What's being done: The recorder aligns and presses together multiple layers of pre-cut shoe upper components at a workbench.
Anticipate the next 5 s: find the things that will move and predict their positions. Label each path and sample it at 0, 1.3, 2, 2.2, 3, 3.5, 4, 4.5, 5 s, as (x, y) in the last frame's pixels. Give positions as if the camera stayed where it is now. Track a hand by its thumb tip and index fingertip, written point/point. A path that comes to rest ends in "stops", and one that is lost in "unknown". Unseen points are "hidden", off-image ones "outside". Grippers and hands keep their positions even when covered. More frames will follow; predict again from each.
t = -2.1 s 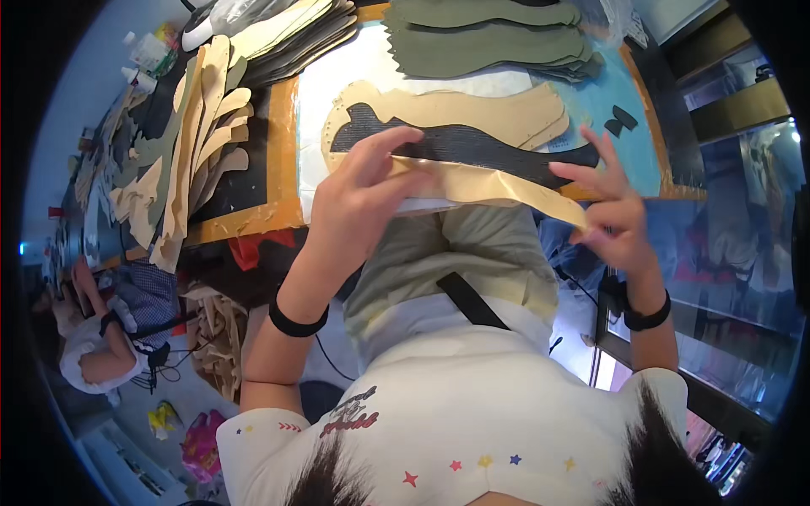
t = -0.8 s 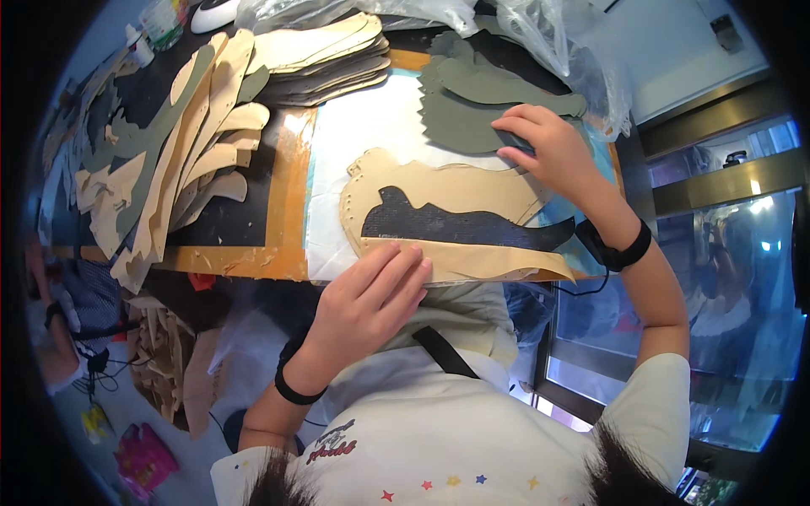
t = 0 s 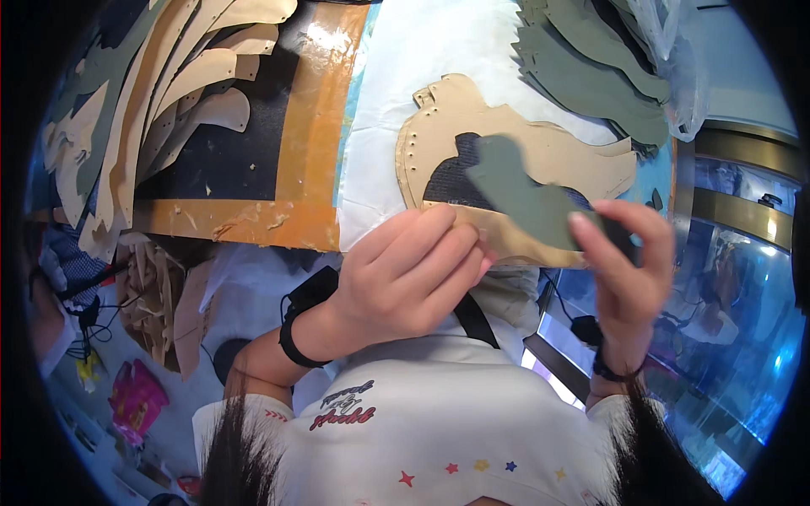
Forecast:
black fabric piece with tan backing paper: (506, 230) (517, 233) (518, 232) (518, 232) (526, 238) (530, 238) (554, 242) (556, 239) (551, 226)
green wavy leather strip: (551, 213) (535, 204) (529, 195) (529, 195) (530, 199) (537, 202) (535, 191) (544, 189) (556, 194)
left hand: (466, 244)/(472, 236) (471, 247)/(486, 227) (478, 252)/(483, 210) (477, 250)/(481, 209) (447, 257)/(506, 216) (447, 245)/(503, 218) (472, 263)/(542, 223) (476, 264)/(547, 218) (469, 263)/(536, 218)
right hand: (587, 252)/(568, 217) (561, 243)/(543, 203) (555, 235)/(537, 201) (552, 235)/(535, 201) (548, 235)/(536, 197) (546, 233)/(557, 194) (555, 227)/(553, 185) (553, 224)/(565, 182) (582, 243)/(593, 202)

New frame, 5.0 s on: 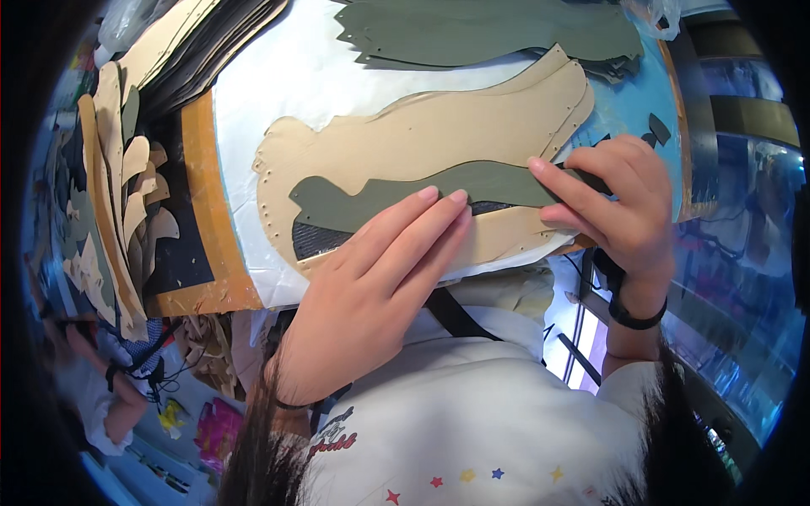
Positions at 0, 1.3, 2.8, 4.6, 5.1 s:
black fabric piece with tan backing paper: (487, 218) (522, 222) (391, 245) (457, 341) (93, 222)
green wavy leather strip: (471, 181) (475, 182) (462, 184) (475, 277) (66, 184)
left hand: (400, 282)/(462, 215) (457, 247)/(498, 207) (500, 257)/(526, 199) (463, 320)/(453, 262) (70, 262)/(62, 223)
right hand: (546, 223)/(541, 168) (573, 202)/(578, 151) (593, 132)/(608, 118) (512, 253)/(520, 243) (537, 267)/(545, 244)

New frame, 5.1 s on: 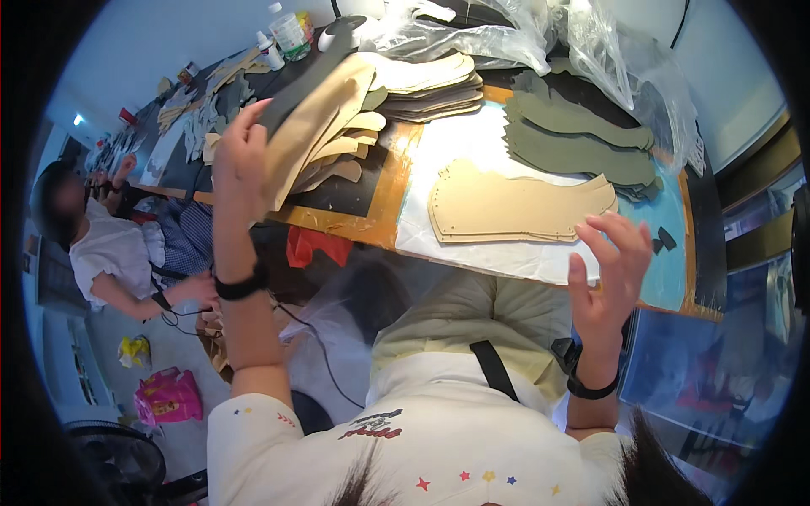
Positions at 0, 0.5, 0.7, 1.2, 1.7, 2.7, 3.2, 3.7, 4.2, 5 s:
black fabric piece with tan backing paper: (308, 124) (286, 135) stops
black fabric piece with tan backing paper: (521, 205) (521, 205) (521, 205) (521, 205) (520, 236) (515, 235) (509, 227) (509, 226) (496, 238) (483, 225)
left hand: (259, 125)/(269, 103) (418, 173)/(418, 135) (466, 212)/(459, 168) (480, 215)/(476, 185) (475, 192)/(472, 184) (466, 201)/(471, 185) (460, 229)/(476, 212) (462, 227)/(469, 223) (474, 234)/(465, 205) (480, 240)/(466, 199)
right hand: (569, 256)/(573, 233) (519, 210)/(541, 173) (533, 225)/(553, 189) (542, 244)/(563, 207) (542, 244)/(565, 195) (517, 248)/(541, 186) (503, 238)/(535, 179) (496, 235)/(526, 175) (486, 215)/(487, 203) (490, 223)/(490, 215)

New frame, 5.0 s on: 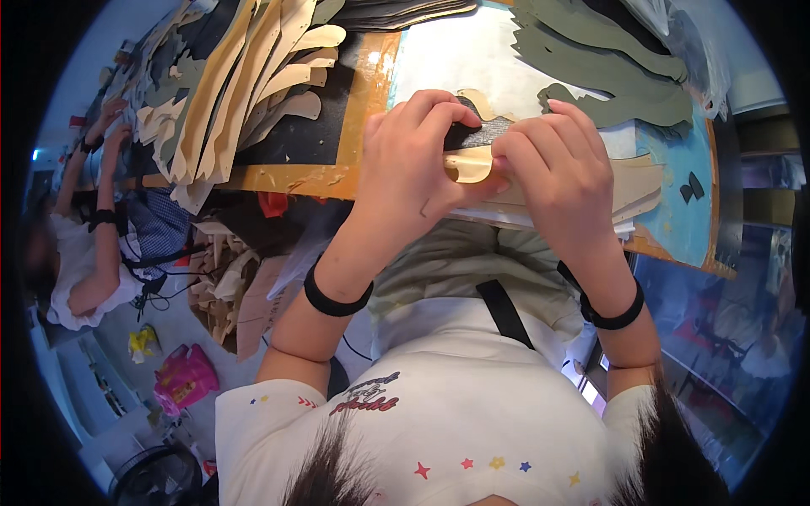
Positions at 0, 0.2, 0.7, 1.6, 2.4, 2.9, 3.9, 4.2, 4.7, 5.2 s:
black fabric piece with tan backing paper: (494, 158) (501, 145) (515, 135) (519, 169) (535, 179) (532, 185) (531, 187) (532, 187) (533, 187) (527, 190)
left hand: (490, 177)/(470, 125) (484, 185)/(471, 125) (480, 173)/(496, 149) (482, 165)/(490, 85) (527, 220)/(525, 167) (525, 221)/(522, 167) (499, 220)/(516, 192) (493, 212)/(511, 193) (495, 209)/(513, 194) (490, 228)/(511, 215)
right hand: (505, 158)/(507, 150) (501, 183)/(504, 174) (498, 182)/(509, 169) (549, 180)/(554, 171) (560, 204)/(573, 190) (573, 210)/(585, 205) (610, 211)/(610, 194) (615, 217)/(609, 207) (616, 243)/(623, 232) (572, 248)/(579, 217)

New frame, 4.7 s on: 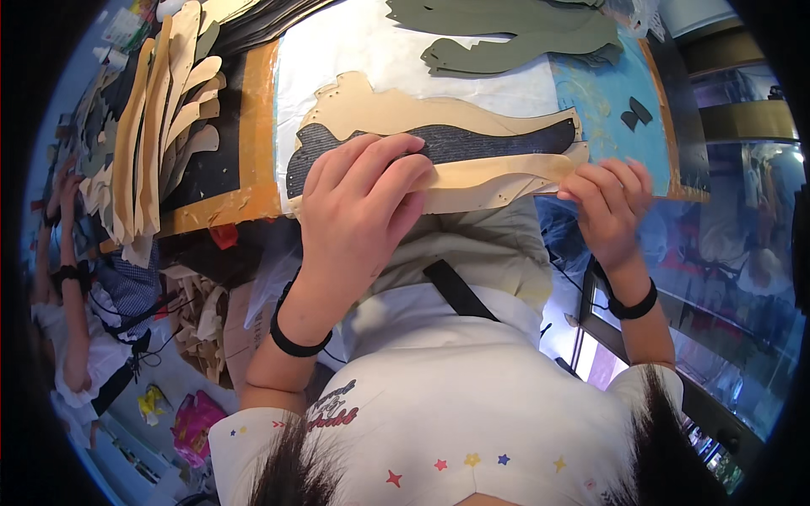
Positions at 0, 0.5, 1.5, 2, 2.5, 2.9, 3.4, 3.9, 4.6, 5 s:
black fabric piece with tan backing paper: (449, 154) (442, 160) (456, 144) (460, 153) (432, 176) stops
green wavy leather strip: (521, 52) (521, 52) (526, 63) outside (442, 139) stops
left hand: (407, 188)/(418, 169) (407, 210)/(421, 191) (405, 211)/(427, 191) (417, 207)/(427, 191) (417, 217)/(430, 197) (415, 223)/(432, 203) unknown
right hand: (559, 190)/(563, 178) (509, 208)/(505, 173) (528, 80)/(505, 41) (580, 71)/outside (458, 178)/(438, 130) (462, 178)/(440, 132) (461, 178)/(439, 133) (461, 174)/(439, 129) (457, 171)/(434, 129) (452, 173)/(432, 129)

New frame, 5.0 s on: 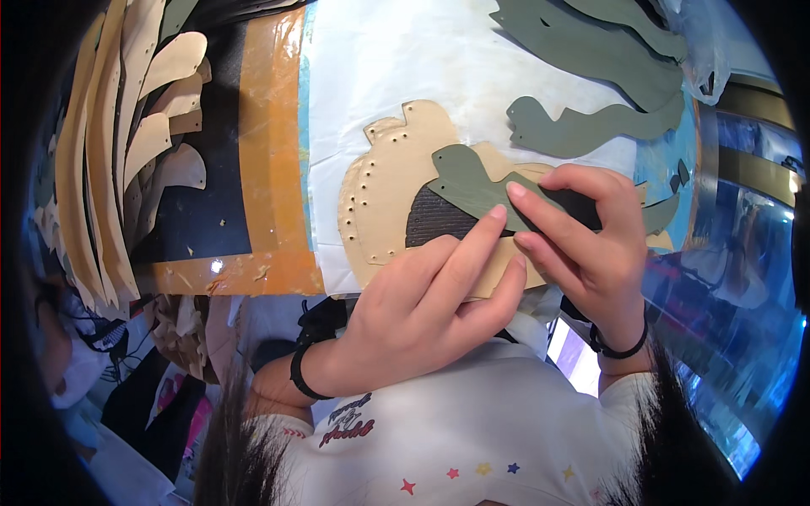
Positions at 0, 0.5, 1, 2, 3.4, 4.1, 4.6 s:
black fabric piece with tan backing paper: (509, 240) (532, 241) (535, 232) (546, 255) (445, 265) (437, 263) (437, 265)
green wavy leather strip: (529, 206) (537, 205) (528, 200) (520, 220) (521, 220) (512, 217) (508, 217)
left hand: (467, 275)/(512, 262) (450, 273)/(512, 242) (438, 266)/(516, 235) (492, 276)/(537, 228) (515, 289)/(590, 245) (511, 292)/(585, 242) (510, 287)/(579, 242)
right hand: (525, 237)/(520, 189) (557, 232)/(571, 180) (598, 194)/(617, 195) (595, 233)/(615, 218) (620, 221)/(645, 166) (629, 201)/(643, 192) (623, 195)/(634, 188)

